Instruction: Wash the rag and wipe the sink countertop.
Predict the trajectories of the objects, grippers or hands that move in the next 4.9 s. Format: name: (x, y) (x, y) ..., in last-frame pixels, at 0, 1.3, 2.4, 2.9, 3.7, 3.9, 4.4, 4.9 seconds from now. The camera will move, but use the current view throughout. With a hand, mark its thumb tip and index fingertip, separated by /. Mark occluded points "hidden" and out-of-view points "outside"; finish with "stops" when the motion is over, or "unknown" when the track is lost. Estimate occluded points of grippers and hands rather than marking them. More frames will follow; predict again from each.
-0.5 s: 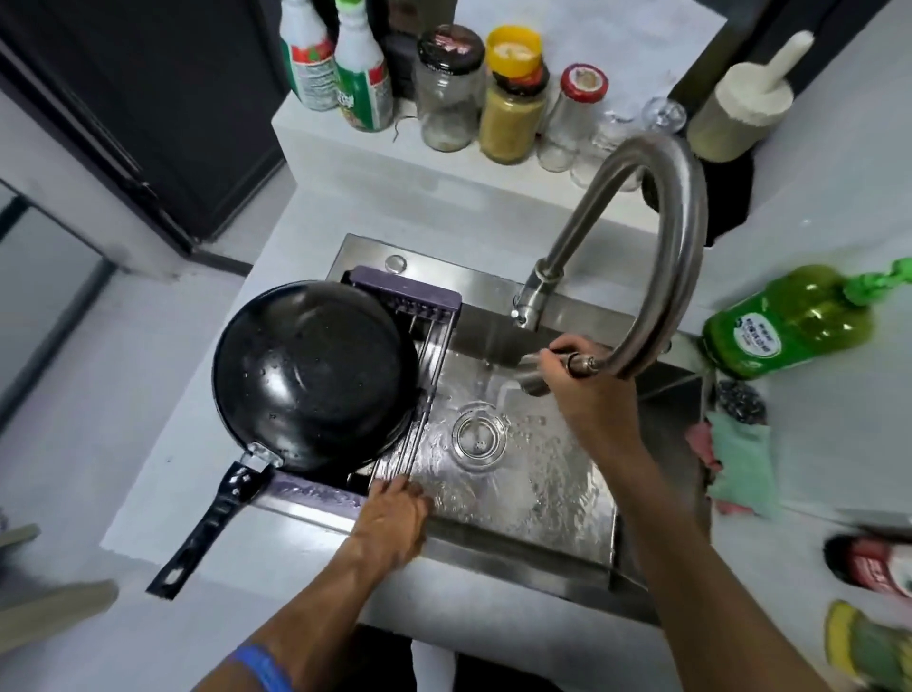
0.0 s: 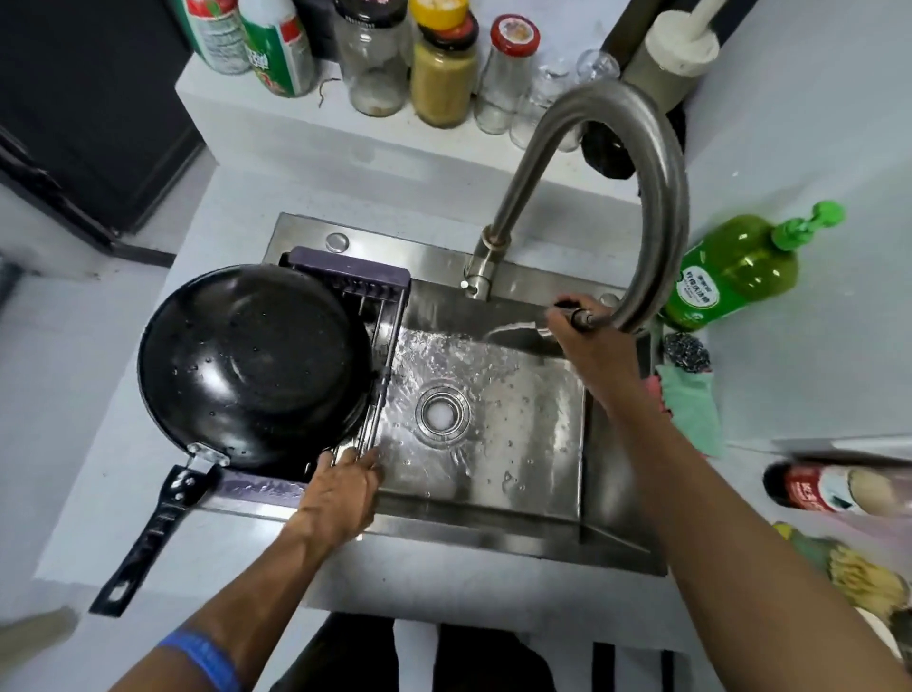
steel pull-out faucet spray head: (561, 321) (506, 389) (501, 383) (502, 385) (609, 388) (581, 419) (458, 429) (510, 358)
curved steel faucet spout: (634, 128) (613, 123) (613, 123) (613, 123) (639, 123) (640, 126) (589, 130) (582, 125)
left hand: (378, 491)/(386, 464) (363, 493)/(373, 483) (359, 497)/(372, 480) (360, 495)/(377, 478) (343, 503)/(364, 492) (347, 501)/(367, 488) (350, 506)/(369, 491) (384, 490)/(385, 491)
right hand: (552, 314)/(555, 312) (498, 378)/(496, 388) (495, 374)/(491, 377) (495, 378)/(491, 382) (595, 367)/(614, 397) (568, 400)/(593, 428) (447, 414)/(464, 442) (492, 320)/(516, 352)

